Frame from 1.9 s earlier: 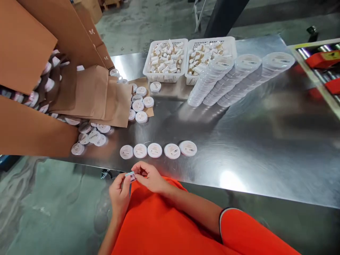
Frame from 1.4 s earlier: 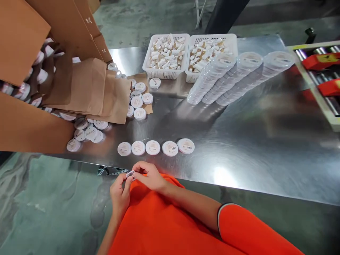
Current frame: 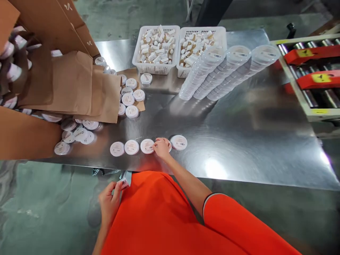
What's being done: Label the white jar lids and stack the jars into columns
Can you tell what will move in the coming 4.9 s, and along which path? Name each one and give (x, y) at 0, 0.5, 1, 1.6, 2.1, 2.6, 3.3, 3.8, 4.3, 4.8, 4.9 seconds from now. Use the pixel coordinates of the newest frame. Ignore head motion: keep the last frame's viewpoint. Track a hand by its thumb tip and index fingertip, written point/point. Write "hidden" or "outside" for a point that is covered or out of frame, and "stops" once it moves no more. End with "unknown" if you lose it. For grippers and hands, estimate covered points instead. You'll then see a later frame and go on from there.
label sticker strip: (125, 181) (126, 182) (126, 183) (126, 183) (122, 185) (118, 186) (120, 179) (121, 184) (121, 187) stops
white round jar: (117, 149) (117, 149) (117, 149) (117, 149) (117, 149) (124, 151) stops
white round jar: (132, 147) (132, 147) (132, 147) (132, 147) (133, 146) (139, 147) stops
left hand: (120, 182)/(121, 191) (121, 183)/(122, 192) (121, 183)/(122, 192) (121, 184)/(122, 194) (116, 187)/(121, 192) (111, 189)/(117, 195) (118, 181)/(119, 182) (117, 183)/(121, 189) (116, 187)/(120, 192) stops
right hand: (153, 146)/(152, 148) (153, 145)/(152, 148) (151, 144)/(154, 143) (151, 144)/(153, 142) (122, 158)/(119, 144) (127, 161)/(121, 151) (119, 182)/(120, 177) (135, 155)/(135, 157) (145, 146)/(144, 149) (144, 146)/(145, 149) (143, 146)/(146, 147)

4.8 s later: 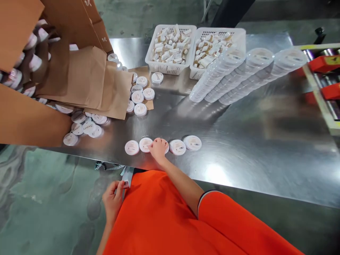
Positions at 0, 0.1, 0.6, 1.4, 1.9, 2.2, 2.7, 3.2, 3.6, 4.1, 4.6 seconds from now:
label sticker strip: (126, 181) (127, 181) (126, 182) (120, 174) (119, 181) (119, 183) (121, 183) (121, 185) (122, 186) (123, 186) (124, 184)
left hand: (122, 181)/(125, 186) (122, 181)/(125, 186) (120, 180)/(124, 184) (120, 176)/(122, 177) (114, 179)/(119, 186) (114, 183)/(118, 190) (116, 183)/(120, 189) (117, 185)/(121, 191) (117, 186)/(122, 191) (117, 185)/(122, 191) (119, 184)/(123, 190)
right hand: (151, 144)/(151, 147) (149, 144)/(152, 145) (152, 144)/(152, 143) (122, 175)/(122, 176) (131, 149)/(133, 143) (131, 153)/(129, 137) (138, 144)/(137, 146) (137, 145)/(137, 147) (134, 146)/(137, 146) (139, 144)/(139, 143) (133, 155)/(128, 142)

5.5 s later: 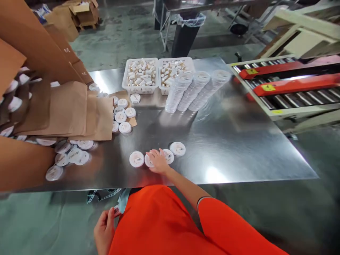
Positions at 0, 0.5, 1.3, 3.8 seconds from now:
white round jar: (151, 159) (165, 156) (181, 145) hidden
white round jar: (137, 159) (137, 159) (136, 159) (184, 146)
white round jar: (151, 163) (164, 158) (180, 147) hidden
right hand: (151, 167)/(148, 153) (166, 165)/(162, 152) (142, 164)/(143, 153) (174, 148)/(196, 149)

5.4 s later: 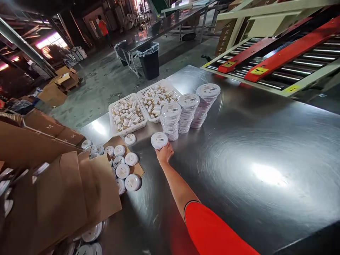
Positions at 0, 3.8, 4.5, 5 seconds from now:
white round jar: (118, 162) (156, 199) (188, 184) (190, 192)
right hand: (157, 148)/(167, 141) (155, 217)/(150, 198) (189, 183)/(193, 180) (189, 203)/(182, 187)

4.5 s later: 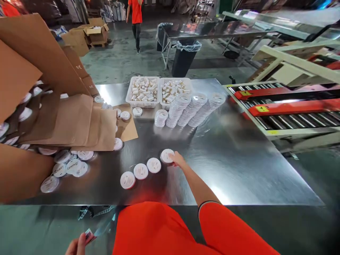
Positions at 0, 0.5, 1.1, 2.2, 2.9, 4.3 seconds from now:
label sticker strip: hidden (92, 229) (95, 228) (99, 225) (100, 228) (99, 236)
white round jar: (167, 156) (167, 159) (168, 162) (169, 165) stops
right hand: (168, 155)/(171, 156) (162, 165)/(162, 156) (154, 171)/(151, 163) (164, 171)/(160, 160) (156, 173)/(151, 165) (128, 188)/(119, 179)

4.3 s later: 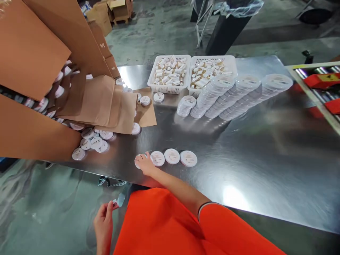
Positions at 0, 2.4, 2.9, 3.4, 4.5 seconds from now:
label sticker strip: (116, 204) hidden hidden hidden (125, 191)
white round jar: (135, 129) (187, 136) (208, 163) stops
right hand: (142, 171)/(135, 161) (195, 144)/(188, 135) (207, 172)/(210, 164) (176, 169)/(175, 161) (127, 188)/(130, 189)

